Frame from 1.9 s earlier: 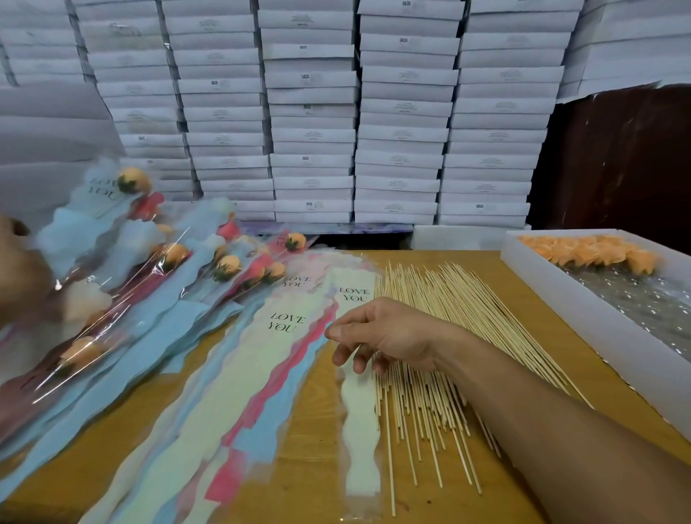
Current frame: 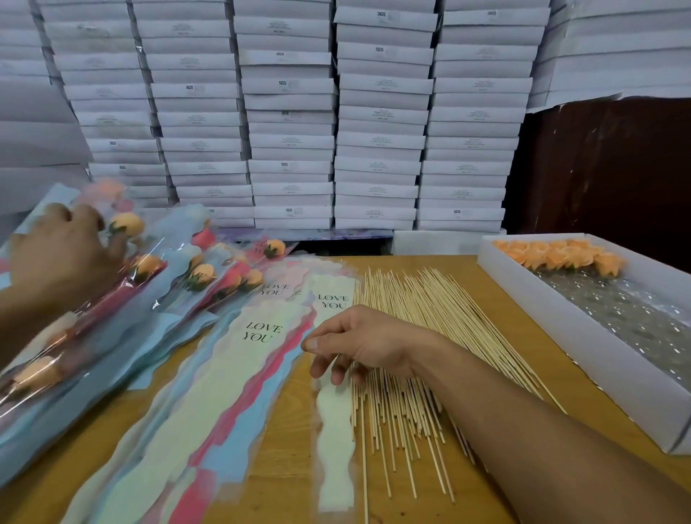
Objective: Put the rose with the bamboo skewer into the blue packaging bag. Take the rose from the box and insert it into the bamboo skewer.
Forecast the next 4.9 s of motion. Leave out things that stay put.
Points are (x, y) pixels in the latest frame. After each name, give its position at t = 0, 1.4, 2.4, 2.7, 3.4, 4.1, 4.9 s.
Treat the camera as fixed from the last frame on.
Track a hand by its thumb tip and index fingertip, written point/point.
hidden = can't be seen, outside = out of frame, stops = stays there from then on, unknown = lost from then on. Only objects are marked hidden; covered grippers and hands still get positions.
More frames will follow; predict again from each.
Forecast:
orange rose in blue packaging bag: (32, 243) (117, 270) stops
orange rose head: hidden hidden outside outside outside (470, 297) (392, 291)
left hand: (121, 228)/(85, 230) (392, 314)/(390, 318) (394, 315)/(392, 321) (395, 316)/(393, 322) (395, 318)/(392, 323) (452, 322)/(432, 284) (399, 299)/(389, 301)
right hand: (309, 344)/(307, 349) (410, 304)/(407, 317) outside outside outside (453, 296)/(470, 310) (414, 316)/(431, 313)

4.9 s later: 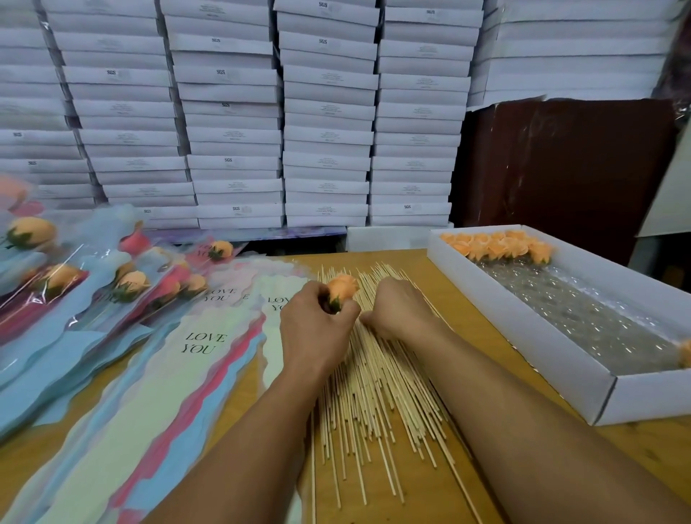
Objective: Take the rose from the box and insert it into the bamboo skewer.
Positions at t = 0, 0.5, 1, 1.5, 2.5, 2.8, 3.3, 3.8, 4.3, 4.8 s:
orange rose head: (340, 291) (336, 289) (319, 270) (307, 263) (307, 263) (306, 263) (308, 262) (308, 271) (340, 251) (339, 255)
bamboo skewer: hidden (418, 383) (397, 368) (386, 389) (384, 403) (385, 403) (387, 403) (395, 405) (420, 390) (422, 399)
white LOVE YOU packaging bag: (140, 413) (140, 413) (140, 413) (140, 413) (140, 413) (140, 413) (140, 413) (140, 413) (140, 413) (131, 434)
left hand: (349, 298)/(338, 301) (344, 295)/(336, 303) (326, 274)/(333, 281) (311, 261)/(322, 273) (311, 262)/(318, 270) (310, 262)/(317, 271) (312, 263)/(318, 269) (314, 274)/(315, 280) (334, 295)/(339, 295) (214, 321)/(207, 324)
right hand: (367, 313)/(382, 310) (382, 308)/(384, 316) (361, 287)/(356, 296) (329, 297)/(320, 315) (326, 304)/(301, 293) (327, 306)/(302, 281) (327, 304)/(304, 287) (325, 310)/(324, 325) (358, 279)/(347, 287) (355, 284)/(346, 292)

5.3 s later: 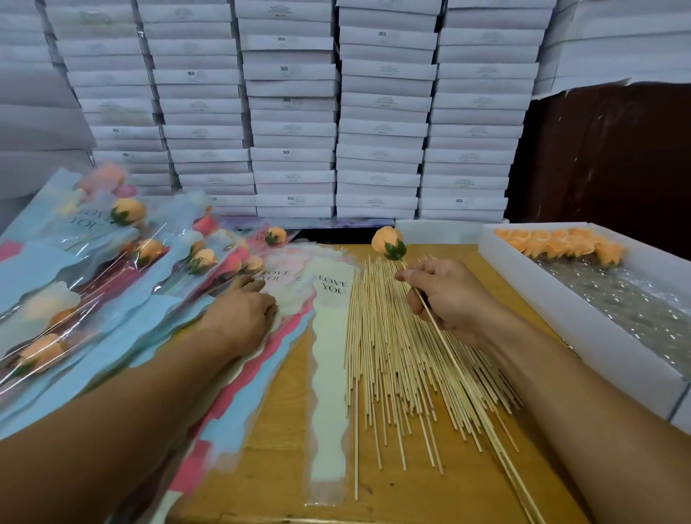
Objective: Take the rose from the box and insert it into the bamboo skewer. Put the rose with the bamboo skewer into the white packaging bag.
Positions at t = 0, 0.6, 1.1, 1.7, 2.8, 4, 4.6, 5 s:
orange rose head: (389, 243) (408, 234) (427, 222) (426, 236) (407, 248) (442, 181) (425, 195) (389, 222)
bamboo skewer: (464, 384) (467, 375) (462, 370) (458, 375) (458, 372) (423, 294) (393, 307) (394, 356)
white LOVE YOU packaging bag: (216, 384) (246, 384) (388, 402) (390, 415) (401, 421) (329, 449) (355, 444) (361, 433)
left hand: (272, 305)/(262, 322) (303, 272)/(301, 284) (387, 266)/(347, 261) (381, 284)/(373, 258) (374, 294)/(368, 299) (376, 334)/(363, 347) (377, 324)/(372, 340) (366, 301)/(372, 314)
right hand: (405, 272)/(394, 277) (385, 266)/(393, 276) (394, 273)/(405, 261) (385, 295)/(399, 281) (381, 301)/(390, 291) (436, 222)/(417, 220) (414, 235)/(397, 235) (379, 259)/(362, 270)

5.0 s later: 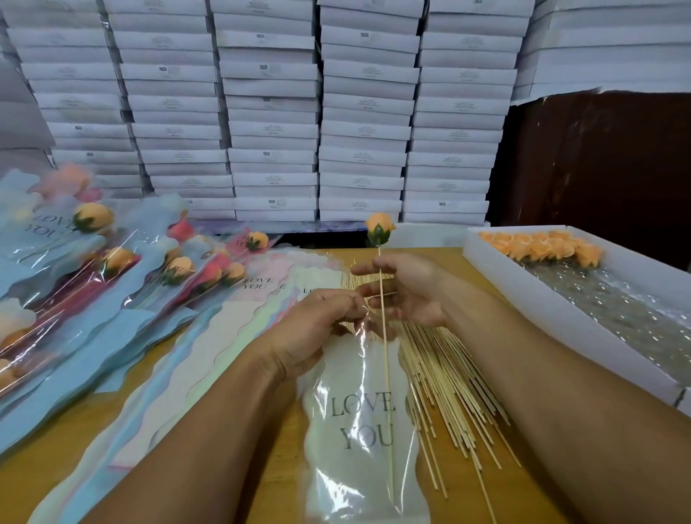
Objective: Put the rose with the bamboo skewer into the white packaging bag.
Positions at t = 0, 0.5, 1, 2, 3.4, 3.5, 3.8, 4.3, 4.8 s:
orange rose head: (379, 228) (356, 259) (375, 262) (377, 293) (348, 318) (339, 312) (314, 304) (343, 259) (412, 236)
bamboo skewer: (387, 367) (392, 372) (406, 395) (377, 408) (378, 391) (373, 381) (352, 370) hidden hidden
white LOVE YOU packaging bag: (365, 465) (384, 447) (385, 473) (373, 470) (403, 440) (407, 427) (384, 416) (405, 374) (388, 351)
left hand: (359, 313)/(367, 327) (356, 295)/(366, 313) (372, 309)/(381, 330) (385, 310)/(389, 325) (339, 269)/(337, 278) (325, 263)/(324, 272) (294, 251)/(297, 254) (328, 259)/(280, 244) (402, 354)/(392, 365)
right hand: (369, 266)/(352, 278) (367, 263)/(364, 314) (382, 266)/(365, 281) (380, 289)/(376, 293) (363, 298)/(366, 326) (364, 339)/(387, 361) (372, 395)/(377, 399) (369, 319)/(374, 326) (395, 287)/(397, 295)

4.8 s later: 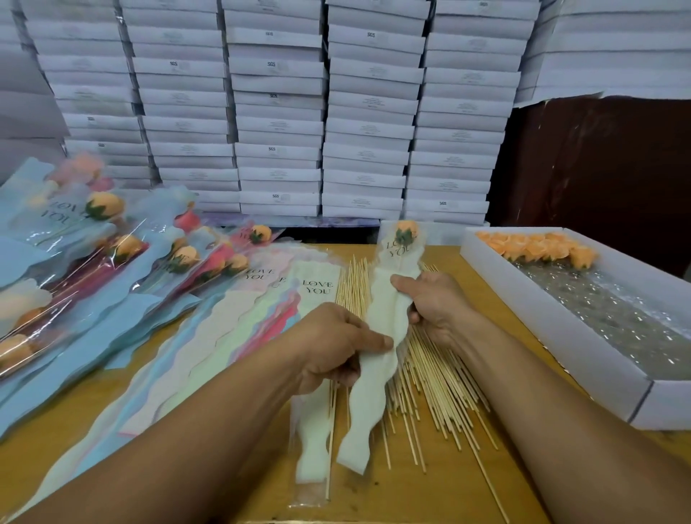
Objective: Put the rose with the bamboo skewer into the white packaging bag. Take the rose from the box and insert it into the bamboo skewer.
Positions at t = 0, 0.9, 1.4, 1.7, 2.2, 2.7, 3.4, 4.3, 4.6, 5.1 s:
orange rose head: (406, 232) (261, 138) (190, 147) (141, 154) (44, 167) stops
white LOVE YOU packaging bag: (380, 340) (179, 255) (130, 235) (95, 222) (28, 196) stops
left hand: (391, 343)/(382, 353) (180, 257)/(168, 266) unknown
right hand: (389, 281)/(391, 288) (343, 309)/(341, 316) unknown

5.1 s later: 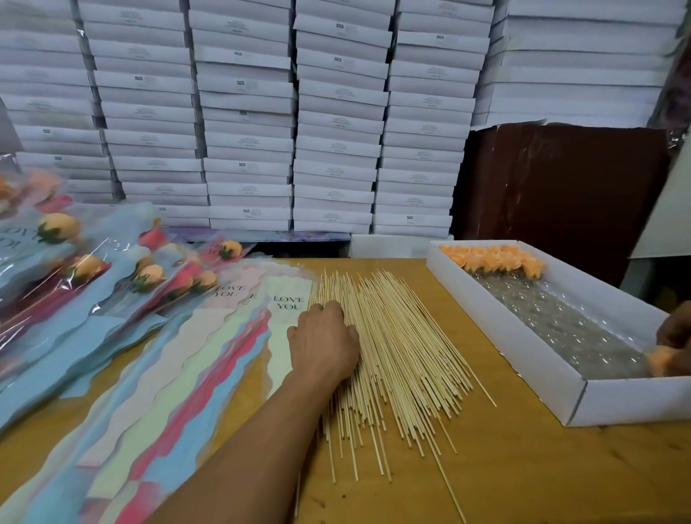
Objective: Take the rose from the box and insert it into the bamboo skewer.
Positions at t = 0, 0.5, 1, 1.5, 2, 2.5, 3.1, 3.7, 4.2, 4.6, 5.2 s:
orange rose head: hidden (601, 288) (392, 297) (343, 298) (293, 279) (301, 278) (310, 276) (300, 268) (295, 266) stops
bamboo skewer: hidden hidden hidden hidden hidden (350, 338) (378, 346) (399, 370) (397, 384) stops
left hand: (347, 319)/(338, 315) (345, 314)/(334, 312) (366, 300)/(380, 292) (356, 298)/(362, 297) (299, 282)/(294, 284) (307, 280)/(300, 280) (311, 283)/(303, 266) (309, 266)/(310, 270) (306, 265)/(307, 266) stops

